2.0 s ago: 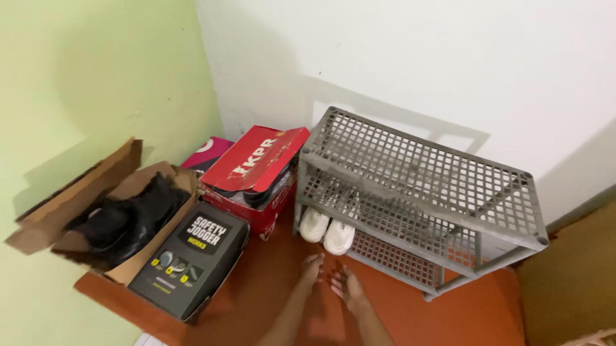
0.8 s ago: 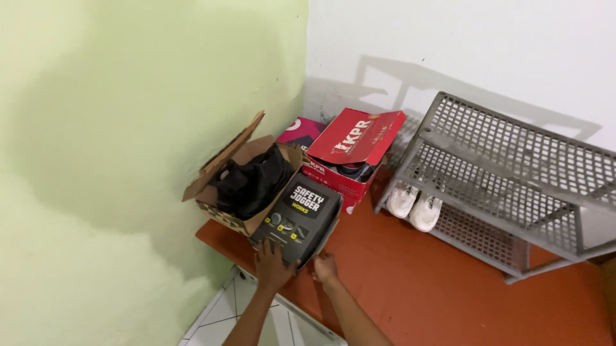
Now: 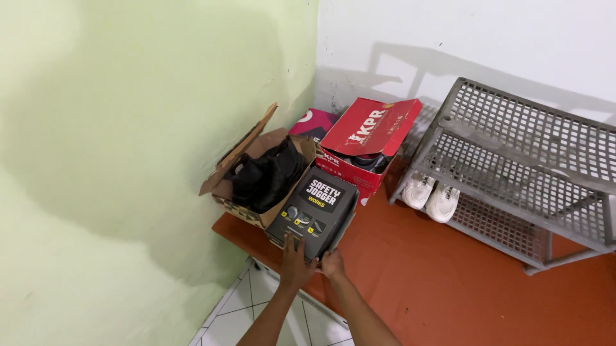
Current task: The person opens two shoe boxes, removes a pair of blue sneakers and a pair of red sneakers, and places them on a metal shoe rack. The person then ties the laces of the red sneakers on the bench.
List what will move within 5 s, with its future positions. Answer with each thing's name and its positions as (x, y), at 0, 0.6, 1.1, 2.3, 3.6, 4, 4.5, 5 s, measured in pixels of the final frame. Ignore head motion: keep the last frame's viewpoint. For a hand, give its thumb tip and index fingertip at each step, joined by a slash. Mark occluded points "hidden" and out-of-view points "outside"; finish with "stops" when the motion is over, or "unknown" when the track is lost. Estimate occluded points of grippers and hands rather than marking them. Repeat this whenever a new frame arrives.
dark gray Safety Jogger shoe box: (314, 213) (346, 232) (396, 260) (436, 285) (450, 283) (459, 286) (466, 268) (454, 257)
left hand: (318, 258)/(303, 235) (355, 278)/(332, 250) (404, 318)/(385, 278) (386, 289)/(385, 258) (416, 254)/(407, 239) (420, 247)/(403, 233) (445, 223)/(436, 189) (434, 206)/(434, 178)
right hand: (327, 250)/(326, 252) (364, 271)/(361, 274) (413, 309)/(412, 305) (476, 327)/(487, 330) (485, 305)/(486, 310) (514, 295)/(515, 298) (525, 254)/(556, 248) (507, 239)/(539, 221)

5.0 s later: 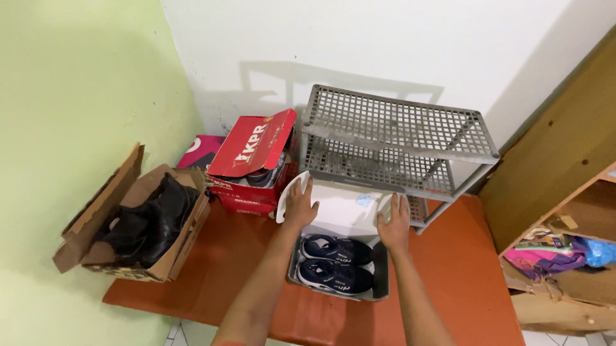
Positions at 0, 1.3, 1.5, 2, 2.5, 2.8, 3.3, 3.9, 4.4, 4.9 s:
navy blue sneaker: (335, 277) (334, 275) (337, 278) (335, 276) (332, 266) (341, 260) (347, 281) (415, 309) (469, 317) (446, 315)
navy blue sneaker: (337, 250) (338, 249) (339, 250) (341, 249) (340, 240) (337, 229) (345, 246) (418, 271) (479, 285) (458, 288)
left hand: (318, 203)/(311, 178) (317, 271)/(322, 246) (314, 270)/(321, 247) (308, 261)/(319, 256) (308, 250)/(319, 248) (304, 246)/(318, 237) (307, 262)/(325, 255) (378, 286)/(396, 282) (441, 283)/(457, 287) (433, 287)/(438, 287)
right hand: (379, 214)/(394, 191) (340, 281)/(342, 270) (335, 282)/(339, 271) (341, 289)/(346, 264) (343, 275)/(362, 256) (360, 265)/(383, 253) (377, 271)/(380, 265) (460, 298)/(454, 283) (511, 313)/(513, 307) (479, 308)/(479, 312)

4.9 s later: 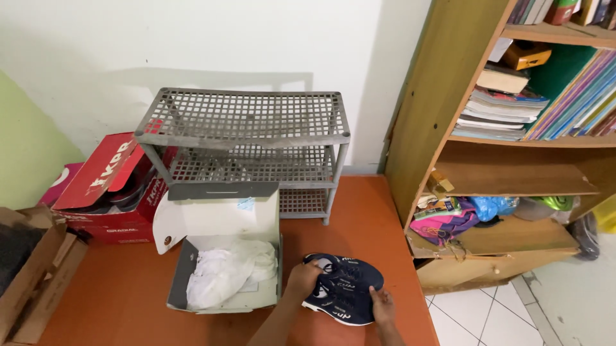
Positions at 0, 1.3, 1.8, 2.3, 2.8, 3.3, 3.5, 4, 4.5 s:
dark gray Safety Jogger shoe box: (227, 255) (227, 255) (230, 253) (232, 252) (233, 258) (234, 275) (235, 275) (237, 269) (241, 268)
left hand: (318, 277)/(325, 275) (170, 249)/(166, 239) (167, 248)/(171, 238) (170, 243)/(167, 231) (155, 246)/(173, 252) (164, 282)/(167, 263) (169, 290)/(162, 264) (168, 300)/(168, 277) (177, 297)/(177, 291)
right hand: (370, 287)/(374, 290) (301, 260)/(309, 249) (247, 249)/(269, 231) (255, 235)/(269, 225) (260, 254)/(265, 252) (270, 279)/(277, 262) (255, 286)/(274, 265) (255, 301)/(269, 278) (261, 298)/(265, 293)

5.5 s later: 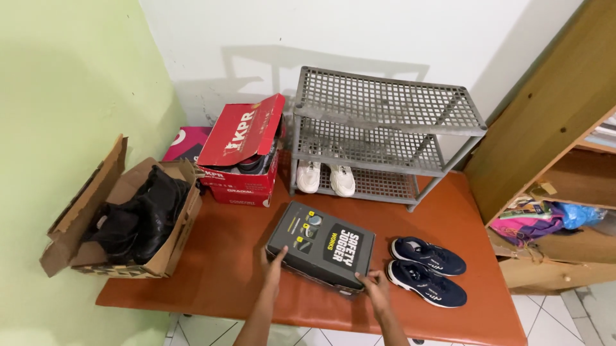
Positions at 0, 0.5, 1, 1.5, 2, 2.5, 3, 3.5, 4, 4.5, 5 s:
dark gray Safety Jogger shoe box: (321, 247) (310, 251) (318, 256) (341, 259) (412, 271) (478, 271) (488, 229) (472, 209) (468, 204) (464, 203) (469, 200)
left hand: (285, 248)/(268, 241) (270, 239)/(256, 228) (287, 242)/(263, 239) (326, 295)/(318, 276) (414, 337)/(381, 289) (492, 331)/(469, 296) (486, 254)/(479, 239) (472, 228)/(461, 217) (474, 219)/(461, 206) (467, 224)/(460, 221) (463, 219)/(459, 215)
right hand: (358, 273)/(369, 277) (357, 267)/(366, 258) (360, 274)/(357, 274) (383, 298)/(382, 299) (475, 344)/(467, 332) (551, 343)/(539, 337) (545, 271)/(540, 273) (526, 236)/(525, 234) (524, 225)/(521, 225) (499, 234)/(482, 237) (496, 245)/(487, 244)

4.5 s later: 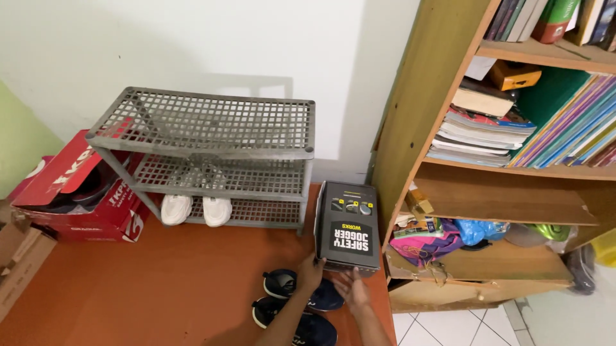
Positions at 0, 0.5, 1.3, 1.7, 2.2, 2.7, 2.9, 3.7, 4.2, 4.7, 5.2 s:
navy blue sneaker: (300, 325) (300, 325) (281, 332) (221, 335) (179, 311) (181, 289) (189, 286) (151, 240) stops
white sneaker: (176, 209) (176, 209) (176, 209) (176, 209) (176, 209) (176, 209) (176, 209) (159, 204) (156, 202) (148, 197) (138, 196)
white sneaker: (217, 210) (217, 210) (217, 210) (217, 210) (217, 210) (217, 210) (217, 210) (202, 207) (180, 204) (172, 200) (161, 198)
left hand: (324, 256)/(323, 253) (329, 249)/(328, 244) (255, 310)/(256, 301) (213, 298)/(219, 291) (210, 329)/(214, 317) (215, 314)/(208, 319) (217, 301)/(212, 305) (167, 213)/(172, 221) (172, 213)/(176, 215) (173, 211)/(176, 214) (169, 214)/(175, 219)
right hand: (356, 267)/(345, 270) (348, 280)/(344, 279) (304, 333)/(305, 327) (247, 345)/(252, 340) (211, 330)/(215, 335) (221, 312)/(225, 309) (227, 310)/(230, 300) (205, 214)/(215, 220) (184, 209)/(195, 215) (185, 207)/(197, 216) (182, 205)/(188, 213)

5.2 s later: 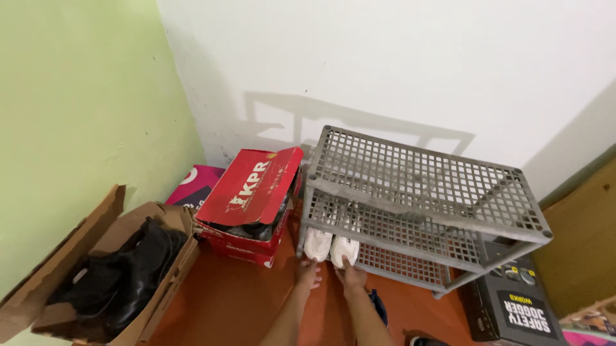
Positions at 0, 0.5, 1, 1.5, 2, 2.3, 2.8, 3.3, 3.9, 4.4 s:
navy blue sneaker: (378, 309) (378, 309) outside (367, 336) (379, 301) (379, 283) (375, 274) (375, 271) (374, 279) (374, 279)
navy blue sneaker: (424, 342) (424, 342) (424, 342) (424, 342) (424, 342) (424, 342) (424, 342) (424, 342) (424, 342) outside
white sneaker: (345, 251) (344, 263) stops
left hand: (315, 257)/(316, 261) (346, 321)/(336, 325) outside outside/(353, 343) (368, 323)/(363, 316) (370, 300)/(367, 297) (368, 290)/(367, 287) (367, 284)/(363, 291) (369, 319)/(367, 323) outside
right hand: (343, 254)/(344, 264) (385, 323)/(395, 326) outside outside (376, 323)/(372, 327) (378, 302)/(374, 302) (375, 288)/(372, 289) (371, 286)/(370, 286) (400, 313)/(400, 309) outside

